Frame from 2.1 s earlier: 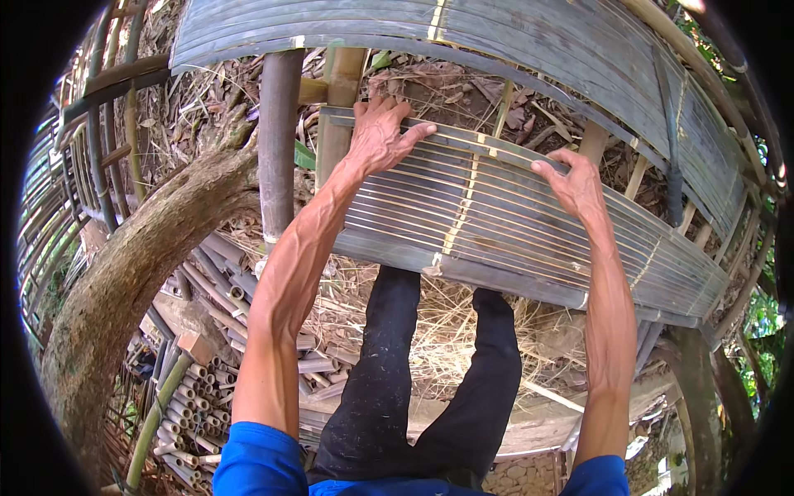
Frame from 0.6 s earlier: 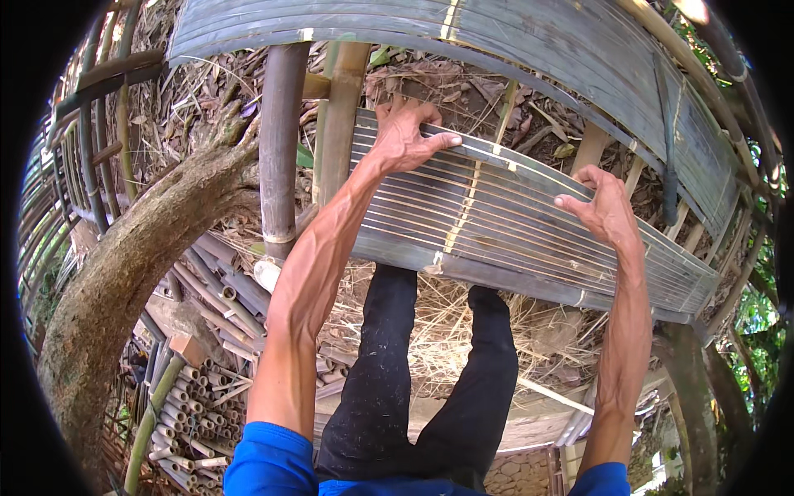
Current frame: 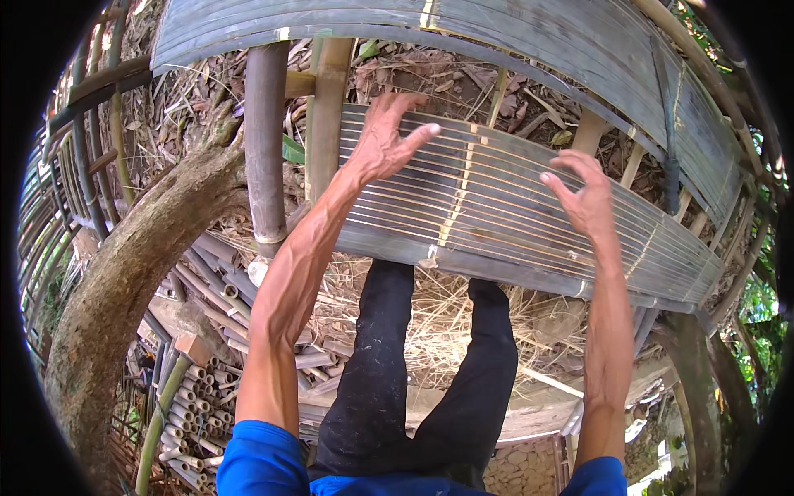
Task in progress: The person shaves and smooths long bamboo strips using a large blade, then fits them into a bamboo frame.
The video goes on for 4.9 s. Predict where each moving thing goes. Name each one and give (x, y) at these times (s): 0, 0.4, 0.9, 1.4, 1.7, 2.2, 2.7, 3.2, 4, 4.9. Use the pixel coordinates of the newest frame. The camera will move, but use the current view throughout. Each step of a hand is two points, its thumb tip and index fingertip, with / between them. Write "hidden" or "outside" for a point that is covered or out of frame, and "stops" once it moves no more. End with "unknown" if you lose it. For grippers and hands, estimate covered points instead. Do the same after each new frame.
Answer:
machete with black handle: (669, 129) (669, 129) (669, 129) (669, 129) (669, 129) (666, 115) (674, 216) (572, 164) (536, 362) (554, 369)
long bamboo strip: (521, 144) (521, 144) (517, 145) (515, 146) (685, 227) stops
left hand: (438, 133)/(423, 104) (421, 116)/(409, 113) (413, 133)/(394, 112) (432, 129)/(407, 114) (427, 134)/(401, 119) (417, 136)/(403, 100) (431, 148)/(423, 96) (420, 150)/(409, 99) (474, 219)/(472, 198) (618, 244)/(633, 233)
right hand: (545, 181)/(561, 164) (567, 162)/(577, 161) (528, 157)/(543, 151) (502, 148)/(519, 139) (505, 148)/(523, 129) (643, 165)/(672, 153) (627, 249)/(647, 239) (568, 237)/(575, 199) (491, 380)/(501, 372) (527, 360)/(528, 360)

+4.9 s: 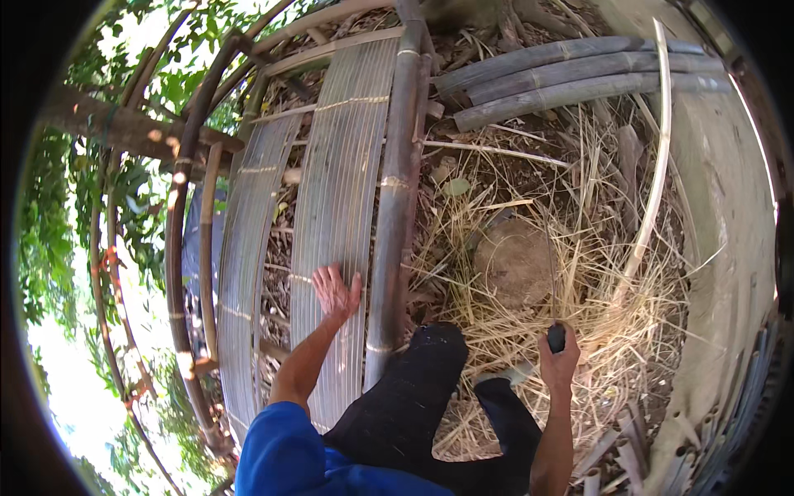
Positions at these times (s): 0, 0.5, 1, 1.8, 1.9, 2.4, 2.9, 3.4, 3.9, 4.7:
machete with black handle: (553, 291) (549, 310) (562, 386) (565, 387) (572, 396) (560, 422) (464, 354) (438, 404) (364, 375) (374, 320)
long bamboo strip: (268, 236) (268, 236) (281, 252) (318, 272) (333, 292) (350, 296) (299, 275) (319, 344) (336, 360) (348, 318)
left hand: (357, 275)/(338, 267) (352, 276)/(339, 268) (273, 290)/(267, 281) (292, 306)/(310, 284) (314, 324)/(332, 308) (314, 377)/(330, 363) (112, 289)/(133, 308) (164, 458)/(208, 467) (201, 485)/(251, 472) (164, 446)/(216, 443)
right hand: (542, 336)/(554, 323) (528, 356)/(545, 348) (526, 404)/(540, 397) (510, 386)/(520, 378) (518, 385)/(527, 374) (524, 378)/(539, 379) (444, 392)/(474, 385) (425, 400)/(448, 392) (378, 419)/(407, 424) (418, 376)/(435, 379)

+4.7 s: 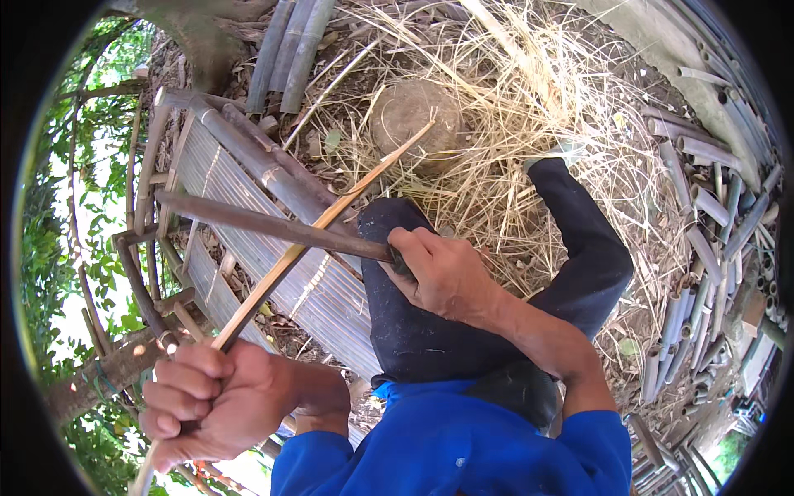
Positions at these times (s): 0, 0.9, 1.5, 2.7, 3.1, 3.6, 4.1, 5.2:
machete with black handle: (285, 229) (477, 167) (439, 190) (425, 208) (425, 195) (472, 172) (372, 195) (418, 171)
long bamboo strip: (288, 260) (321, 203) (253, 280) (343, 266) (321, 244) (327, 226) (307, 234) (273, 262)
left hand: (160, 471)/(180, 425) (98, 417)/(121, 392) (154, 471)/(163, 418) outside/(244, 471) outside/(194, 457) (155, 467)/(170, 440) (130, 458)/(147, 422) (123, 472)/(141, 440)
right hand: (398, 244)/(414, 229) (471, 172)/(481, 166) (450, 217)/(457, 194) (428, 242)/(438, 220) (428, 225)/(437, 214) (473, 176)/(480, 166) (407, 227)/(423, 215) (446, 216)/(460, 202)

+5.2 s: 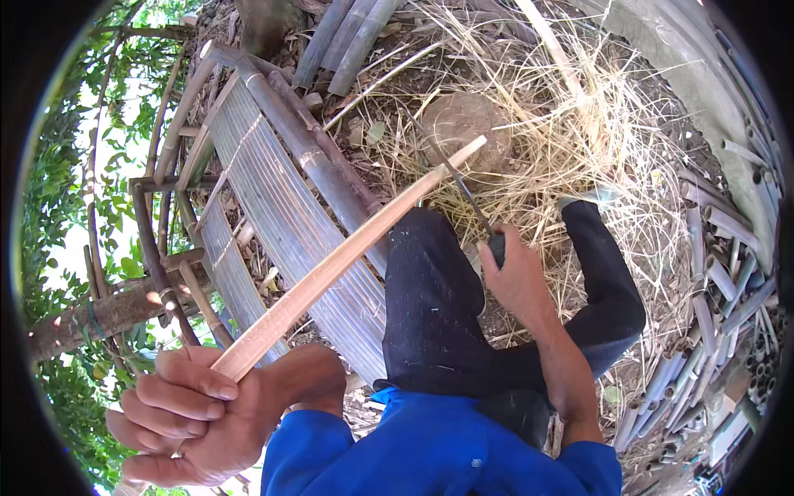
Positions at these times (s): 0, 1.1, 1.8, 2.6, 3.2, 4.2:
machete with black handle: (465, 195) (265, 376) (313, 342) (269, 384) (360, 221) hidden
long bamboo strip: (323, 275) (371, 352) (338, 365) (327, 370) (301, 339) (348, 240)
left hand: (135, 474)/(159, 444) outside outside outside outside/(198, 472) (123, 453)/(145, 432)
right hand: (484, 246)/(499, 234) (415, 396)/(424, 368) (437, 396)/(435, 365) (396, 406)/(392, 381) (433, 306)/(433, 290) (504, 207)/(504, 196)

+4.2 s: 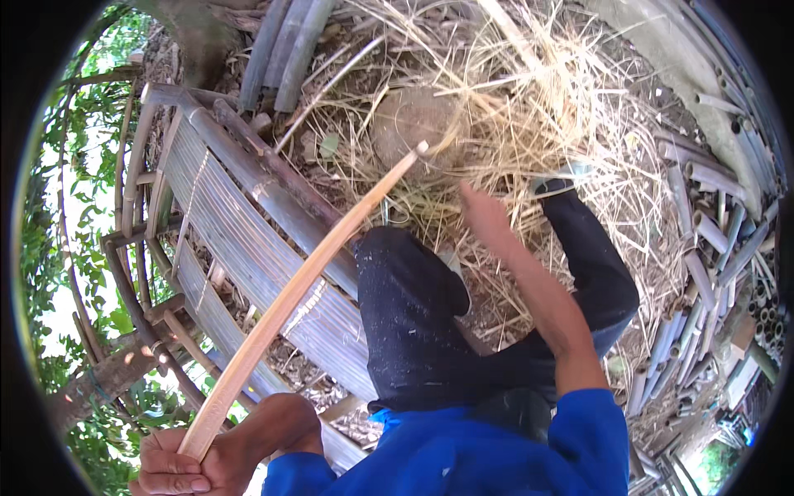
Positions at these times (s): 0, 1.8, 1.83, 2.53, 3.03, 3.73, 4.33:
machete with black handle: hidden (410, 196) (421, 217) (394, 219) (458, 207) (463, 197) (349, 238)
long bamboo strip: (293, 291) (274, 327) (278, 321) (287, 288) (269, 287) (285, 280) (288, 293)
left hand: outside outside outside outside/(173, 489) outside/(147, 481) outside outside
right hand: (464, 203)/(463, 191) (425, 230)/(431, 220) (428, 224)/(435, 215) (415, 236)/(419, 229) (453, 206)/(461, 199) (458, 197)/(465, 193) (395, 265)/(396, 251)

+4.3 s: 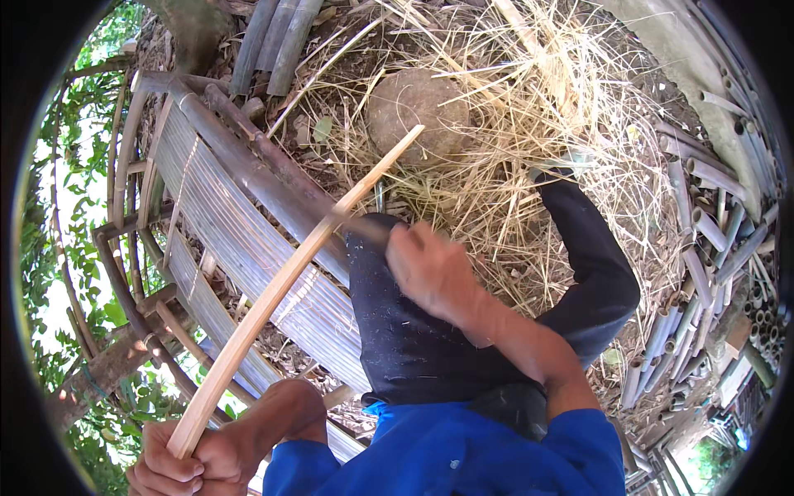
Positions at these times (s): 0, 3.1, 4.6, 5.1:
machete with black handle: (347, 223) (460, 127) (408, 229) (588, 47)
long bamboo strip: (280, 283) hidden (430, 210) (455, 219)
right hand: (395, 253)/(397, 238) (465, 158)/(479, 146) (473, 284)/(518, 241) (627, 145)/(621, 144)

